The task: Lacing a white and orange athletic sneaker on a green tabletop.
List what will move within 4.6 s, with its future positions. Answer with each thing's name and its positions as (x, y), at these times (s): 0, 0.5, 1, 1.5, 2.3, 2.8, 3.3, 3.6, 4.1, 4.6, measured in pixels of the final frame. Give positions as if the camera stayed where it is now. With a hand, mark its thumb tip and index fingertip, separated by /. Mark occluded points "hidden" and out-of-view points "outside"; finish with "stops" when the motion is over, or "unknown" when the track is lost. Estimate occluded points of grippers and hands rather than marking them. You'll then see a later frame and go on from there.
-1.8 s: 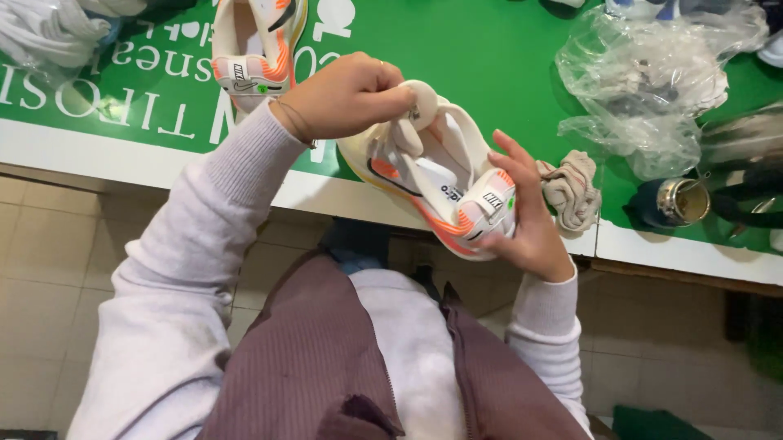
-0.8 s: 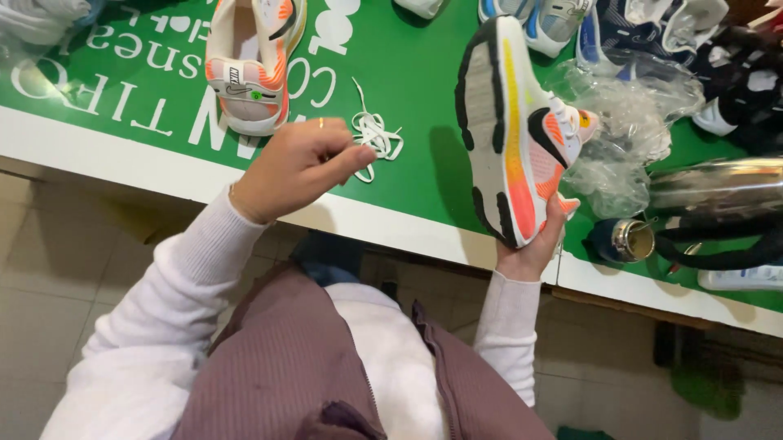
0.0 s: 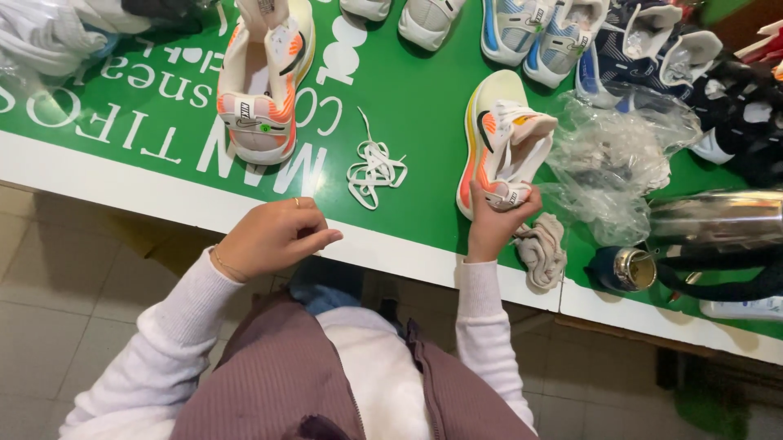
white and orange unlaced sneaker: (263, 76) (263, 76) (253, 74) (315, 98) (364, 218) (361, 216) (369, 228) (386, 237) stops
white shoelace: (373, 169) (373, 169) (381, 194) (481, 274) (396, 257) (385, 261) (384, 300) (484, 352) (576, 275) (527, 273)
left hand: (333, 234)/(315, 242) (309, 207)/(302, 205) (264, 167)/(239, 109) (337, 194)/(310, 153) (367, 226)/(361, 167) (331, 214)/(364, 202) (357, 232)/(376, 215) (424, 282)/(429, 241) (448, 207)/(451, 164) (425, 148)/(413, 160)
right hand: (469, 179)/(526, 182) (388, 219)/(413, 186) (388, 207)/(385, 197) (486, 272)/(490, 268) (382, 244)/(420, 184) (409, 235)/(396, 196) (402, 249)/(391, 217) (455, 230)/(441, 200) (467, 144)/(485, 93) (448, 164)/(443, 171)

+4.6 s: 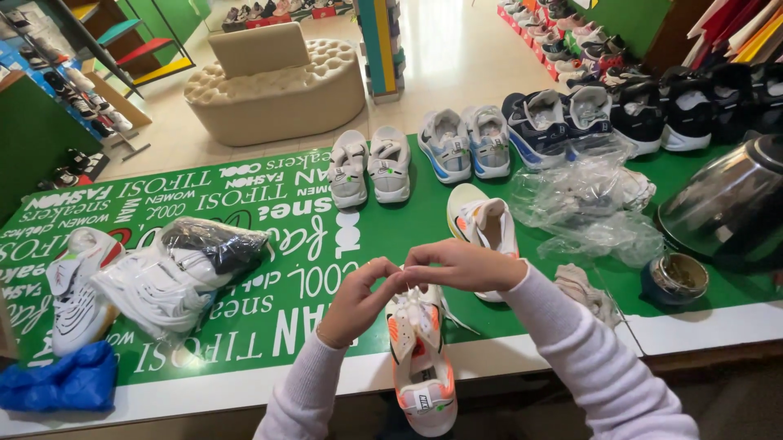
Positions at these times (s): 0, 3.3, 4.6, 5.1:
white shoelace: (422, 301) (360, 261) (338, 283) (338, 281)
left hand: (401, 276)/(401, 288) (156, 234)/(171, 230) (426, 326)/(427, 324) (426, 327)/(427, 323)
right hand: (411, 277)/(419, 284) (595, 150)/(574, 135) (440, 298)/(435, 303) (439, 300)/(436, 306)

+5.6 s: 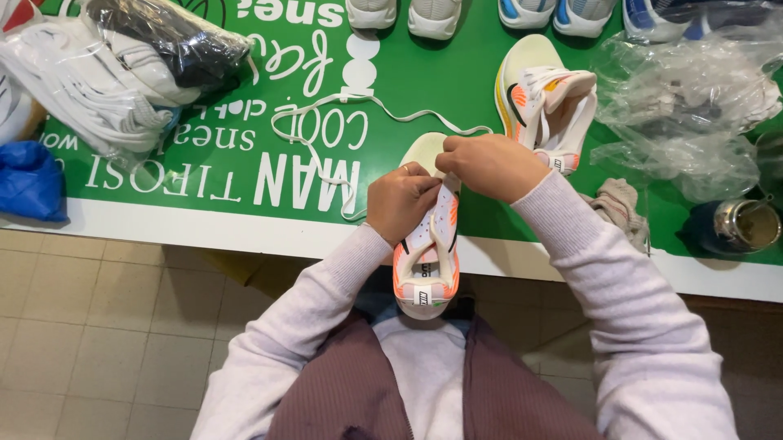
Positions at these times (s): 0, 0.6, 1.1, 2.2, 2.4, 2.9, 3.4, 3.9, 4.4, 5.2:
white and orange unlaced sneaker: (427, 227) (427, 229) (426, 228) (427, 231) (425, 231) (424, 230) (422, 230) (416, 228) (411, 219) (428, 198)
left hand: (440, 189)/(441, 186) (438, 189)/(441, 186) (439, 190)/(440, 189) (439, 190)/(437, 188) (437, 190)/(426, 187) (425, 177)/(422, 178) (436, 189)/(435, 186) (432, 177)/(419, 177) (408, 164)/(404, 163) (409, 153)/(392, 158)
right hand: (462, 164)/(457, 170) (459, 174)/(449, 171) (454, 174)/(451, 174) (453, 183)/(447, 175) (447, 191)/(442, 175) (431, 211)/(444, 172) (437, 194)/(441, 175) (436, 202)/(436, 178) (425, 268)/(436, 221) (432, 183)/(422, 171)

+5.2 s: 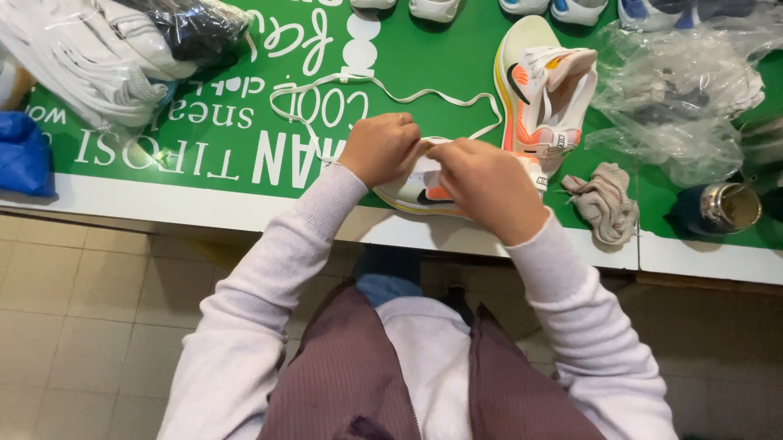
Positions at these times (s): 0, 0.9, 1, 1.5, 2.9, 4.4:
white shoelace: (340, 79) (328, 72) (330, 69) (326, 66) (408, 131) (320, 103)
left hand: (423, 139)/(405, 144) (410, 145)/(394, 152) (410, 144)/(395, 149) (410, 146)/(399, 139) (415, 158)/(400, 140) (378, 177)/(379, 173)
right hand: (449, 168)/(439, 156) (413, 158)/(422, 163) (416, 157)/(424, 162) (414, 164)/(421, 166) (754, 226)/(740, 184) (415, 170)/(432, 173)

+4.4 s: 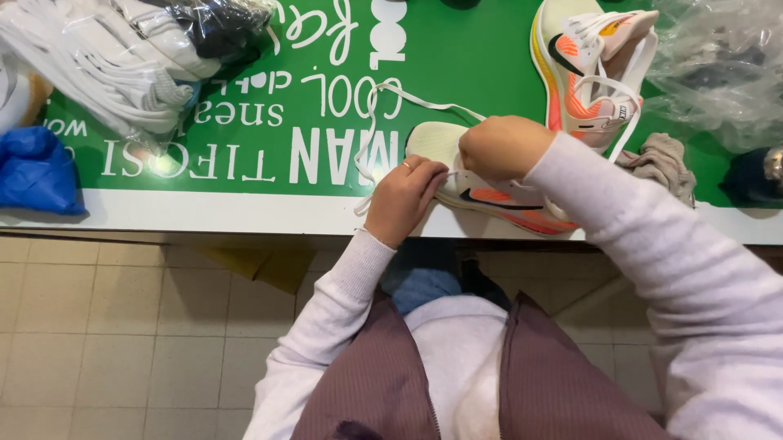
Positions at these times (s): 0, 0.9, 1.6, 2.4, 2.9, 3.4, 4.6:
right hand: (469, 162)/(485, 164) (478, 174)/(468, 176) (468, 183)/(474, 179) (469, 180)/(472, 176) (467, 181)/(473, 177) (472, 173)/(472, 172) (505, 185)/(478, 185)

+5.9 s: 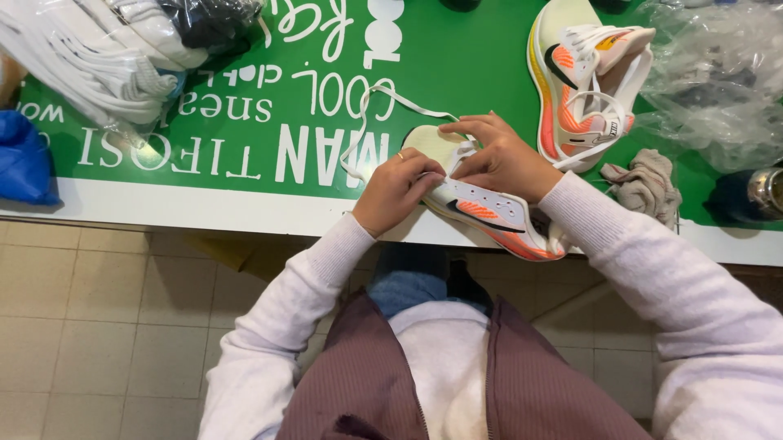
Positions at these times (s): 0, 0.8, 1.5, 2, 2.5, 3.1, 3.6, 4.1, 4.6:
white and orange unlaced sneaker: (487, 198) (489, 201) (494, 200) (502, 199) (503, 200) (489, 215) (491, 218) stops
white shoelace: (373, 95) (377, 95) (385, 90) (395, 84) (399, 83) (387, 106) (390, 110) stops
left hand: (439, 178)/(439, 174) (448, 183)/(444, 182) (461, 205)/(454, 172) (462, 202)/(461, 174) (464, 204)/(462, 175) (454, 215)/(452, 181) (451, 207)/(454, 187) (448, 197)/(446, 196) (455, 200)/(451, 201)
right hand: (456, 185)/(453, 179) (457, 190)/(450, 183) (462, 185)/(457, 178) (464, 183)/(461, 176) (465, 186)/(460, 179) (463, 201)/(456, 189) (461, 202)/(461, 192) (460, 200)/(458, 192) (464, 206)/(456, 197)

